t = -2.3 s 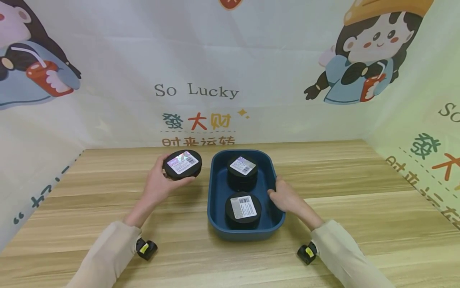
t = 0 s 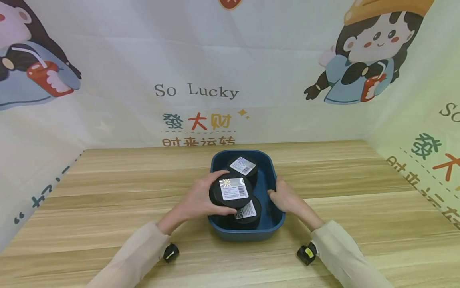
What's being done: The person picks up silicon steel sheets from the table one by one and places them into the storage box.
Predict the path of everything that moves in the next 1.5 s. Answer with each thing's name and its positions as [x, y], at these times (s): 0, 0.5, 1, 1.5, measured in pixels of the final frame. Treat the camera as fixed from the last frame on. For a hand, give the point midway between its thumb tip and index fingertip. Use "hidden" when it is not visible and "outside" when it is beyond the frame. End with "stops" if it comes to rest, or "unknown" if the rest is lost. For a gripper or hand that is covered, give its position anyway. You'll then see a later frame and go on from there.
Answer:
round black container with white label: [232, 191] [239, 196] [241, 200] [242, 201]
left hand: [227, 187] [233, 192] [234, 194] [235, 196]

